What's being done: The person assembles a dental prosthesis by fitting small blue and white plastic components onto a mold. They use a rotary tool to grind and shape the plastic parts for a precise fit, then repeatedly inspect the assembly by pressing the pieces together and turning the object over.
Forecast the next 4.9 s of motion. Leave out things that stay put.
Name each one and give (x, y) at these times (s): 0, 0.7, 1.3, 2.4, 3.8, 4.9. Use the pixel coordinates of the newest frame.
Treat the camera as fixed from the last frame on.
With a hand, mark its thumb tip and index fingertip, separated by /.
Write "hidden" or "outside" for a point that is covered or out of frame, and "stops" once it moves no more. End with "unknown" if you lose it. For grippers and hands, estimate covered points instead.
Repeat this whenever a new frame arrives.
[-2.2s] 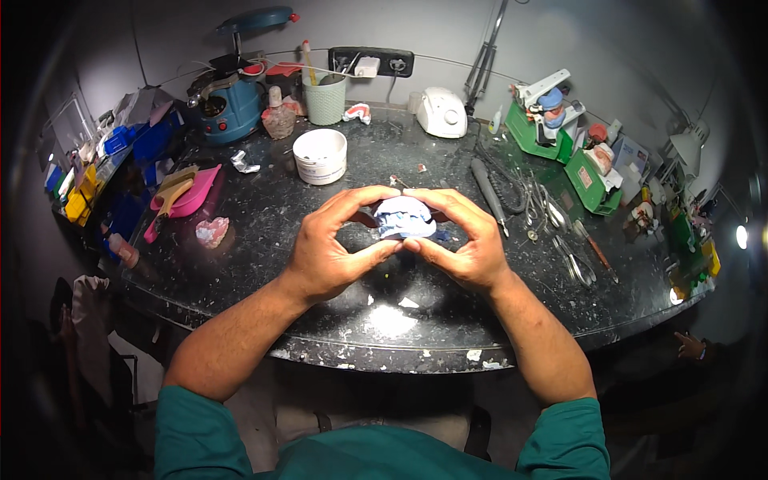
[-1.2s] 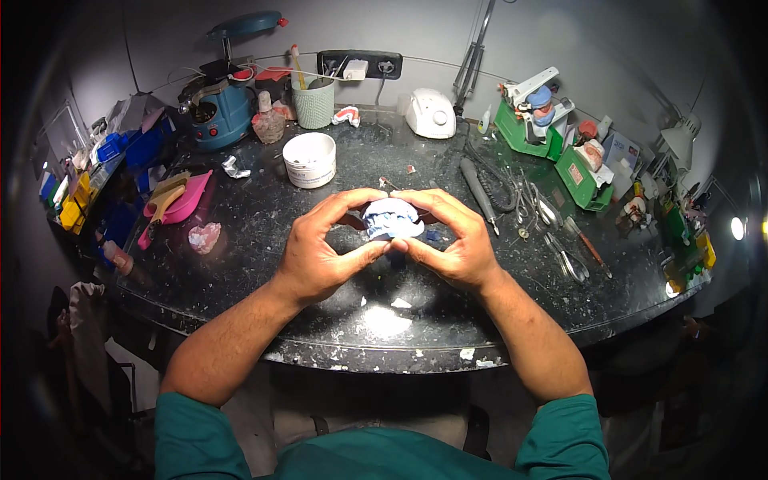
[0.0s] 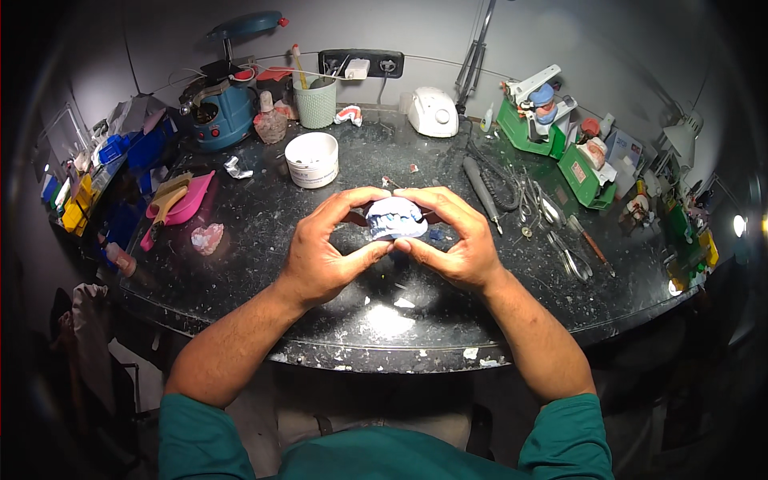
light blue upper dental cast: (395, 209) (394, 212) (392, 213) (397, 214) (371, 204) (352, 211)
U-shaped blue lower dental cast with pink wax: (395, 230) (396, 233) (395, 234) (400, 237) (367, 223) (350, 227)
left hand: (388, 247)/(383, 196) (382, 248)/(382, 195) (379, 250)/(378, 197) (386, 256)/(384, 197) (377, 232)/(369, 195) (550, 244)/(551, 198)
right hand: (400, 248)/(402, 195) (400, 251)/(403, 193) (402, 254)/(404, 195) (400, 261)/(403, 197) (434, 195)/(439, 158) (628, 171)/(613, 142)

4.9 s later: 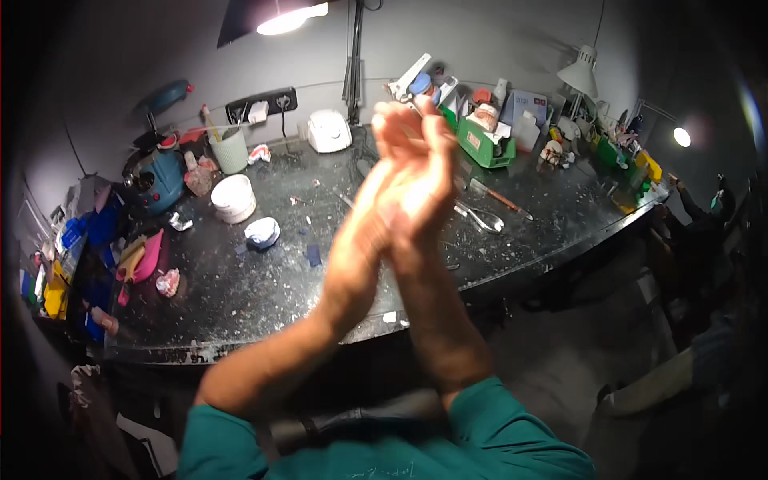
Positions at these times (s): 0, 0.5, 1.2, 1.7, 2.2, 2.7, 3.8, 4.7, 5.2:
light blue upper dental cast: (263, 229) (263, 229) (263, 229) (263, 229) (263, 229) (263, 229) (263, 229) (236, 243) hidden
U-shaped blue lower dental cast with pink wax: (264, 242) (264, 242) (264, 242) (264, 242) (264, 242) (264, 242) (264, 242) (264, 242) (285, 224)
left hand: (376, 202)/(390, 170) (345, 135)/(369, 127) (394, 83)/(402, 84) (406, 90)/(420, 100) (401, 130)/(431, 139) (408, 172)/(423, 144) (249, 215)/(249, 206) (250, 253)/(244, 230) (271, 229)/(282, 221)
right hand: (441, 123)/(420, 107) (349, 209)/(354, 146) (411, 69)/(413, 76) (422, 90)/(419, 95) (401, 155)/(406, 127) (432, 151)/(418, 127) (364, 165)/(366, 166) (369, 188)/(385, 181) (297, 234)/(289, 206)

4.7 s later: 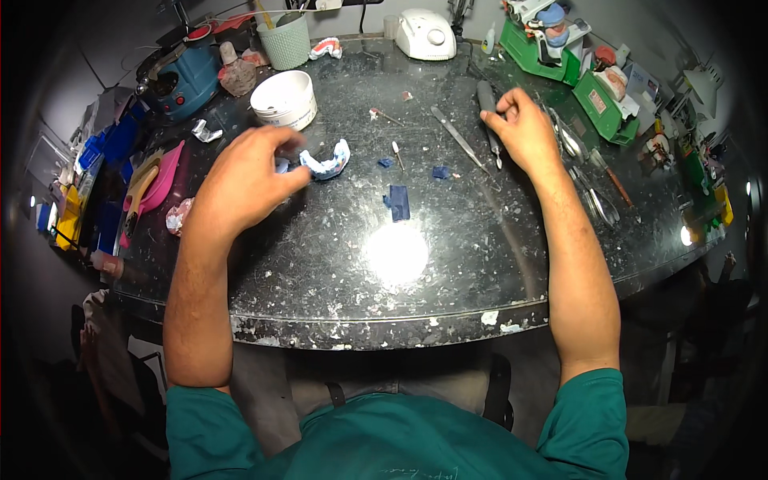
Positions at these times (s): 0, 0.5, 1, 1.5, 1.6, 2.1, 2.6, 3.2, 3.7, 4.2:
light blue upper dental cast: (283, 166) hidden hidden hidden (261, 176) stops
U-shaped blue lower dental cast with pink wax: (326, 164) (372, 152) (384, 167) (387, 150) (387, 148) (393, 152) (381, 136) (392, 139) (401, 144) (399, 145)
left hand: (303, 180)/(298, 145) (353, 164)/(371, 150) (356, 182)/(380, 160) (378, 194)/(382, 153) (381, 197)/(383, 155) (362, 173)/(385, 146) (349, 143)/(380, 120) (347, 150)/(369, 194) (343, 144)/(362, 209) (344, 142)/(376, 182)
right hand: (483, 117)/(503, 114) (394, 175)/(388, 126) (399, 185)/(403, 132) (412, 160)/(409, 96) (412, 156)/(413, 96) (417, 159)/(415, 100) (406, 164)/(408, 104) (412, 152)/(415, 83) (423, 134)/(405, 110) (419, 141)/(398, 112)

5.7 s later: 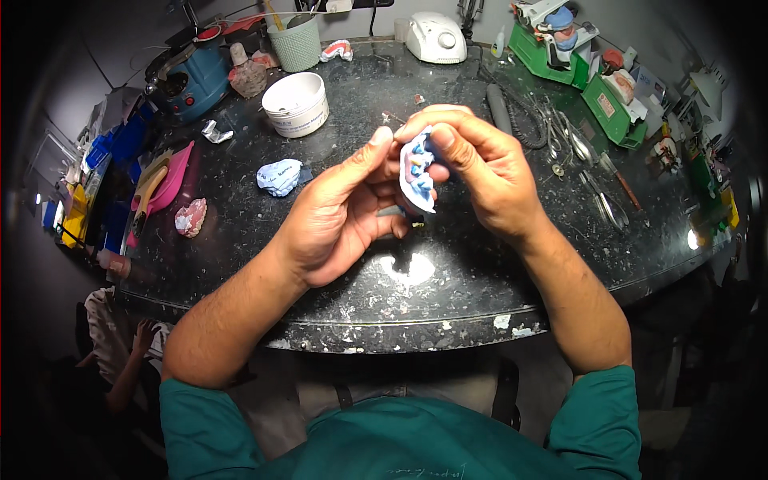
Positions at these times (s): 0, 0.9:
U-shaped blue lower dental cast with pink wax: (416, 172) (394, 126)
left hand: (365, 131)/(423, 150) (360, 154)/(400, 124)
right hand: (434, 137)/(405, 134) (425, 160)/(431, 104)

